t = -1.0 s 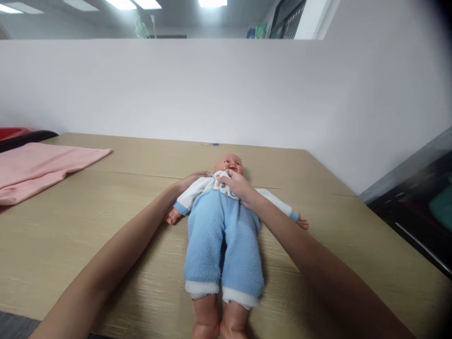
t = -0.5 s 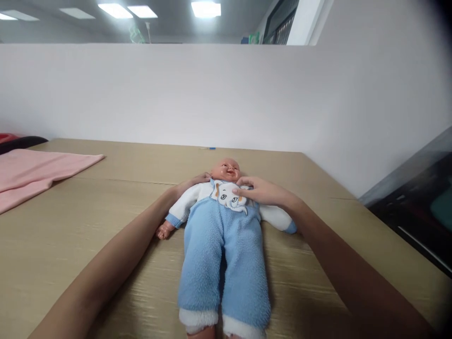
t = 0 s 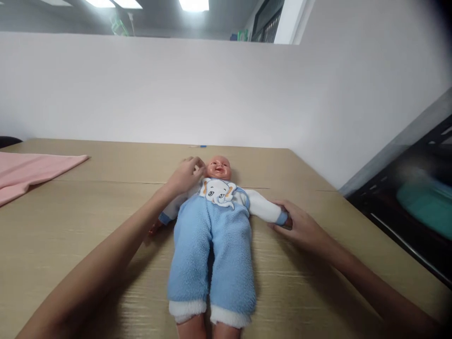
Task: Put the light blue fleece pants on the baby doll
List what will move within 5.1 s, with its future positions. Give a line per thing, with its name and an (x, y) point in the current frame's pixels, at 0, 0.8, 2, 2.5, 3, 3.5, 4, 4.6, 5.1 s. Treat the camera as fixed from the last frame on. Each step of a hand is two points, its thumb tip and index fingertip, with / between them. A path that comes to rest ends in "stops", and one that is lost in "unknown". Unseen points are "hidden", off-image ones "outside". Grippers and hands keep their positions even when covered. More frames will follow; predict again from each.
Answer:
left hand: (210, 173)/(208, 173) (250, 191)/(251, 191) (241, 185)/(243, 179) (235, 182)/(235, 177) (230, 184)/(233, 180) (230, 182)/(233, 179) (235, 184)/(239, 181) (249, 192)/(244, 186) (252, 199)/(244, 197)
right hand: (269, 222)/(268, 205) (243, 202)/(241, 192) (248, 188)/(247, 195) unknown

